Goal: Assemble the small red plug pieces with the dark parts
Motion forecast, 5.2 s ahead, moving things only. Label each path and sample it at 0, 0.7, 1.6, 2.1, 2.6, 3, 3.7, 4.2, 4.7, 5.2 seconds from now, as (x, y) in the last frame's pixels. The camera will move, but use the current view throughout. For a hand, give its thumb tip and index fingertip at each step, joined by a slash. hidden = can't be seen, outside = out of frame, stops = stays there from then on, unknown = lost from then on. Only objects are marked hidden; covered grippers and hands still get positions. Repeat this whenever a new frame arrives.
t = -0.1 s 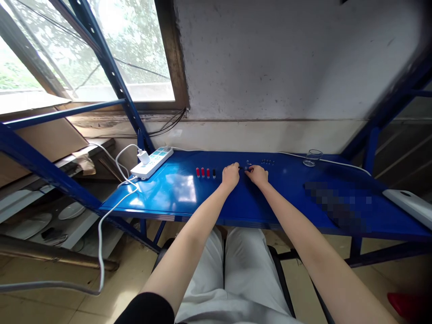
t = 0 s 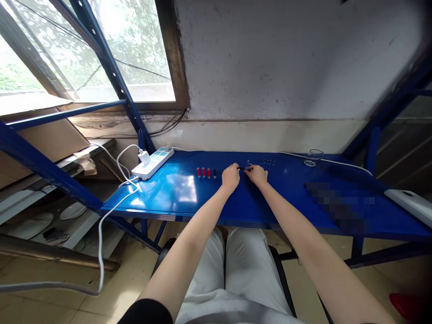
black plug sleeve: (239, 168) (232, 175) (228, 172) (233, 171) (235, 171) (237, 171) (230, 169) (220, 173) stops
small silvery plug insert: (246, 167) (236, 167) (242, 171) (243, 171) (245, 171) (245, 172) hidden hidden hidden hidden
left hand: (238, 169)/(239, 168) (234, 175)/(234, 174) (229, 174)/(230, 171) (229, 172)/(231, 169) (231, 172)/(232, 170) (234, 172)/(233, 170) (224, 165)/(225, 163) (204, 171)/(207, 174) stops
right hand: (245, 171)/(248, 169) (241, 168)/(245, 168) (245, 172)/(245, 173) (248, 173)/(248, 174) (250, 173)/(249, 174) (249, 173)/(248, 174) (230, 174)/(233, 174) (219, 177)/(222, 178) (227, 178)/(230, 174) (290, 177)/(305, 173)

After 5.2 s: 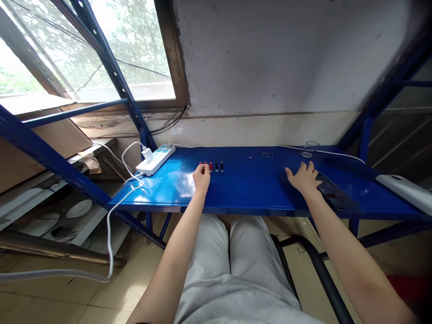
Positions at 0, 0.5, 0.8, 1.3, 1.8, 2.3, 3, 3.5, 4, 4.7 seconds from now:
black plug sleeve: (222, 167) (222, 167) (222, 167) (222, 167) (222, 166) (231, 164) (231, 160) (232, 160) (231, 161) (229, 162)
left hand: (208, 165)/(210, 169) (207, 165)/(210, 169) (208, 165)/(210, 169) (208, 165)/(210, 169) (217, 167)/(219, 169) (229, 163)/(230, 157) (228, 160)/(226, 158) (229, 161)/(229, 161) (228, 156)/(227, 167) (227, 159)/(225, 167)
right hand: (288, 167)/(302, 162) (254, 168)/(253, 164) (228, 171)/(227, 170) (221, 172)/(223, 170) (222, 170)/(223, 170) (233, 169)/(233, 169) (241, 155)/(238, 163) (240, 154)/(240, 167) (240, 154)/(240, 168) (243, 155)/(244, 167)

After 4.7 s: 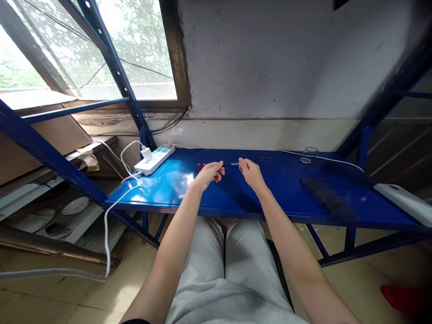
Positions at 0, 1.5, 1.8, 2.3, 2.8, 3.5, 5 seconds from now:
black plug sleeve: (227, 165) (236, 165) (238, 163) (240, 158) stops
small silvery plug insert: (235, 164) (239, 163) (242, 161) hidden hidden (246, 157) (246, 156)
left hand: (225, 162)/(223, 170) (234, 167)/(237, 165) (232, 165)/(235, 162) (232, 174)/(233, 177) (231, 174)/(232, 179) (214, 168)/(215, 166) (221, 166)/(223, 164)
right hand: (241, 159)/(242, 171) (233, 171)/(237, 172) (237, 166)/(241, 167) (241, 162)/(243, 163) (241, 162)/(242, 163) (244, 163)/(246, 162) (239, 168)/(237, 167)

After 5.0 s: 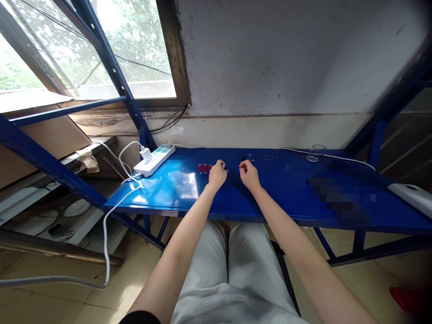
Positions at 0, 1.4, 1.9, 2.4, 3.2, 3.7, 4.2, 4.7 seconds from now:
black plug sleeve: (223, 166) (231, 165) (225, 165) (224, 165) (227, 167) (231, 171) (242, 163) (243, 162)
small silvery plug insert: hidden hidden (234, 165) (233, 164) (250, 162) stops
left hand: (223, 166)/(225, 165) (229, 163)/(231, 165) (222, 160)/(224, 167) (225, 160)/(226, 162) (232, 167)/(231, 168) (236, 171)/(235, 172) (244, 165)/(243, 166) (245, 164)/(243, 164)
right hand: (242, 169)/(240, 168) (238, 164)/(238, 172) (239, 164)/(238, 170) (236, 166)/(235, 167) (250, 169)/(250, 168) stops

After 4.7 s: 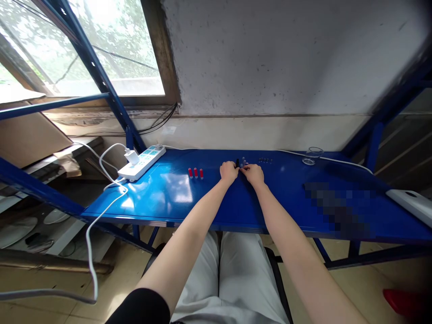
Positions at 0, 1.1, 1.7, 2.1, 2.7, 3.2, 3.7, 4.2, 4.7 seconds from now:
red plug sleeve: (201, 173) (201, 173) (200, 172) (202, 171) (222, 167) (223, 172) (221, 171) (219, 171) (214, 169)
left hand: (238, 168)/(236, 168) (236, 168)/(234, 166) (202, 174)/(198, 167) (202, 173)/(203, 168) (218, 167)/(221, 165) (220, 171)/(222, 169) (219, 169)/(221, 168) (223, 173)/(222, 169) (219, 170)/(218, 170)
right hand: (241, 169)/(242, 170) (241, 169)/(242, 169) (241, 169)/(241, 173) (231, 172)/(233, 177) (230, 170)/(229, 171) (229, 171)/(228, 176) (228, 172)/(227, 168) (228, 174)/(225, 172) (229, 177)/(228, 176)

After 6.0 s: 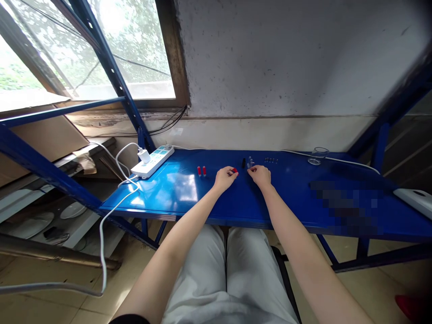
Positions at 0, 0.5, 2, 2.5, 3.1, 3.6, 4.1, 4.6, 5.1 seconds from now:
red plug sleeve: (234, 171) (243, 165) stops
red plug sleeve: (204, 170) (204, 170) (204, 170) (216, 169) (231, 167) (230, 169) (229, 169) stops
left hand: (238, 173)/(237, 173) (245, 168)/(244, 168) (205, 174)/(202, 162) (203, 173)/(206, 165) (226, 165)/(229, 163) (226, 169)/(229, 166) (224, 167)/(226, 165) (227, 169)/(228, 165) (229, 170)/(228, 167)
right hand: (249, 170)/(249, 172) (249, 170)/(249, 171) (244, 168)/(249, 176) (241, 170)/(246, 177) (240, 168)/(238, 167) (238, 169)/(237, 171) (236, 172)/(233, 168) stops

